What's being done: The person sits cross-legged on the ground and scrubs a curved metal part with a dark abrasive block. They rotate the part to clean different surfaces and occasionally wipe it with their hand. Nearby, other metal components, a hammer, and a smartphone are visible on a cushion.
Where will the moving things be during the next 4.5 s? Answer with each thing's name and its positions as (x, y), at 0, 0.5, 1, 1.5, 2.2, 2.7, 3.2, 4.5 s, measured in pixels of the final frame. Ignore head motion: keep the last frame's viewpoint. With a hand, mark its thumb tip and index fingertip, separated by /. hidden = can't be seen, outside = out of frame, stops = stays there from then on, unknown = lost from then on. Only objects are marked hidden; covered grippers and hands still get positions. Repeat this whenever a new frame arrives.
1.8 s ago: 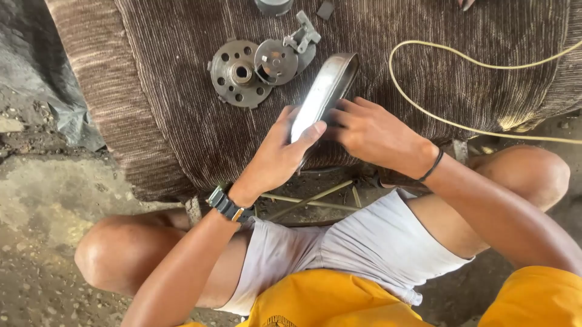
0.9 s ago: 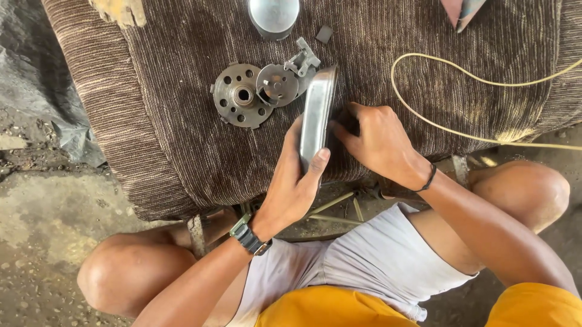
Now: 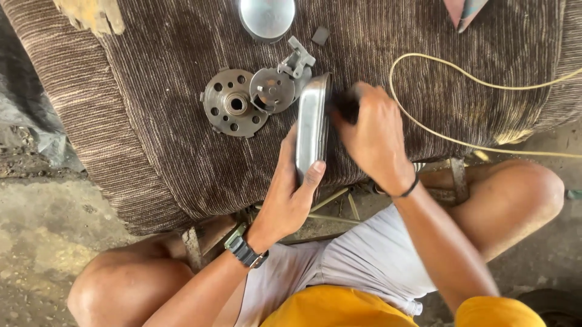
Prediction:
small dark abrasive piece: (346, 106) (346, 107) (345, 106) (343, 97) (343, 117) (338, 137) (342, 132) (351, 127)
left hand: (320, 159)/(299, 117) (316, 160)/(297, 119) (316, 161)/(296, 118) (319, 158)/(299, 118) (320, 159)/(301, 119) (320, 157)/(300, 117) (321, 157)/(304, 117) (307, 157)/(297, 121)
right hand: (334, 109)/(344, 105) (330, 104)/(344, 101) (327, 106)/(342, 104) (328, 96)/(344, 96) (328, 117)/(344, 114) (325, 137)/(340, 137) (327, 133)/(345, 130) (338, 134)/(344, 132)

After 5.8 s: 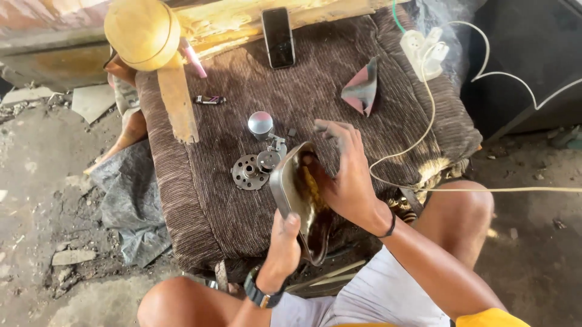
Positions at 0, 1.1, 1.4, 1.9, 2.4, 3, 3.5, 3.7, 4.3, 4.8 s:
curved metal cover pan: (301, 200) (326, 253) (341, 274) (346, 267) (340, 259) (340, 262) (346, 263) (362, 272) (347, 247) (339, 231)
small dark abrasive piece: (307, 158) (350, 213) (369, 234) (388, 260) (362, 237) (357, 259) (364, 253) (371, 235) (361, 220) (365, 228)
left hand: (295, 217)/(304, 189) (323, 276)/(326, 238) (342, 304)/(337, 253) (348, 299)/(340, 251) (338, 278)/(339, 247) (333, 277)/(345, 271) (328, 286)/(345, 255) (353, 298)/(363, 256) (337, 276)/(343, 227) (314, 254)/(335, 218)
right hand: (314, 164)/(319, 122) (347, 214)/(371, 171) (364, 236)/(393, 193) (383, 261)/(411, 224) (371, 252)/(363, 237) (369, 273)/(363, 261) (362, 249)/(402, 225) (365, 232)/(410, 194) (357, 218)/(387, 187) (368, 227)/(386, 200)

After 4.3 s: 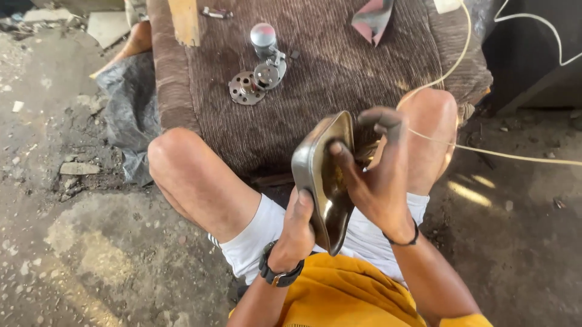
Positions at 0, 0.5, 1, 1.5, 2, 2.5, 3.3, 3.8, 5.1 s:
curved metal cover pan: (324, 180) (321, 169) (343, 169) (318, 172) (304, 192) (312, 201) (317, 200) (314, 221) (326, 220)
small dark abrasive piece: (336, 147) (338, 154) (363, 129) (341, 146) (332, 163) (336, 170) (335, 190) hidden hidden
left hand: (305, 197)/(326, 168) (292, 183)/(321, 159) (315, 176)/(343, 157) (287, 184)/(316, 169) (272, 195)/(303, 183) (297, 218)/(312, 180) (288, 192)/(321, 182) (291, 203)/(322, 194) (297, 200)/(342, 190)
right hand: (333, 146)/(364, 116) (341, 155)/(361, 129) (359, 127)/(386, 99) (339, 147)/(371, 109) (329, 165)/(356, 131) (332, 173)/(361, 131) (321, 192)/(365, 106) (357, 188)/(336, 115) (364, 177)/(339, 128)

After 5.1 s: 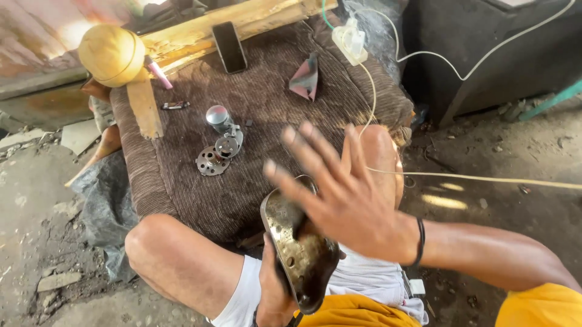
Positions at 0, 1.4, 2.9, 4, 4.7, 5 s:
curved metal cover pan: (299, 243) (304, 220) (308, 222) (302, 225) (279, 207) (273, 201)
small dark abrasive piece: hidden hidden hidden hidden (287, 208) (278, 193)
left hand: (267, 234)/(305, 212) (269, 205)/(299, 191) (273, 211)/(313, 189) (268, 218)/(302, 190) (258, 235)/(275, 202) (254, 233)/(273, 201)
right hand: (314, 195)/(270, 163) (288, 193)/(237, 143) (299, 175)/(260, 132) (298, 173)/(267, 142) (286, 212)/(311, 108) (273, 190)/(315, 111)

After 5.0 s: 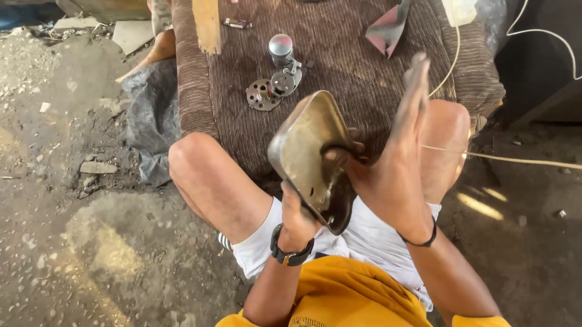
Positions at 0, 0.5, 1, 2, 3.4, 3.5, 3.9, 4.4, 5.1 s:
curved metal cover pan: (313, 161) (321, 169) (324, 166) (315, 164) (298, 97) (294, 98) (292, 101) (286, 98) (289, 106)
small dark abrasive piece: (331, 153) (329, 143) (337, 131) hidden (333, 120) (332, 122) (325, 120) (326, 121) hidden
left hand: (285, 185)/(312, 161) (298, 191)/(321, 168) (302, 187)/(321, 159) (291, 144)/(328, 150) (300, 93)/(299, 79) (290, 92)/(294, 80) (284, 99)/(287, 87) (279, 103)/(287, 87) (277, 111)/(287, 98)
right hand: (322, 149)/(416, 75) (317, 139)/(398, 68) (335, 131)/(344, 94) (340, 102)/(324, 91) (327, 121)/(328, 120) (326, 122)/(327, 122) (322, 119)/(327, 123) (316, 128)/(327, 115) (319, 129)/(322, 96)

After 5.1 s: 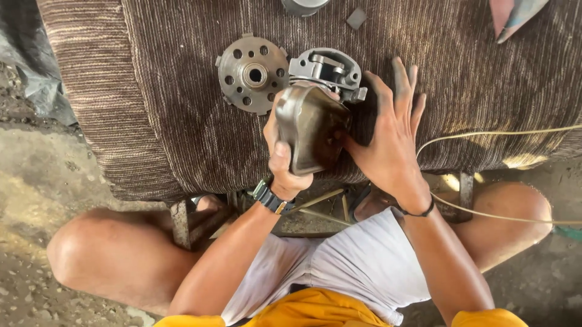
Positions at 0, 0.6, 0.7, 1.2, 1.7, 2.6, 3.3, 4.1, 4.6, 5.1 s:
left hand: (288, 148)/(308, 90) (298, 145)/(324, 91) (297, 144)/(319, 86) (297, 145)/(325, 89) (298, 150)/(322, 89) (301, 148)/(323, 88) (301, 151)/(326, 92) (303, 150)/(328, 92) (298, 148)/(321, 90) (297, 151)/(318, 90)
right hand: (342, 135)/(370, 73) (342, 132)/(371, 64) (342, 134)/(368, 68) (344, 135)/(374, 68) (342, 132)/(381, 68) (343, 139)/(381, 77) (344, 134)/(383, 71) (343, 133)/(378, 70) (341, 131)/(376, 67) (338, 143)/(373, 82)

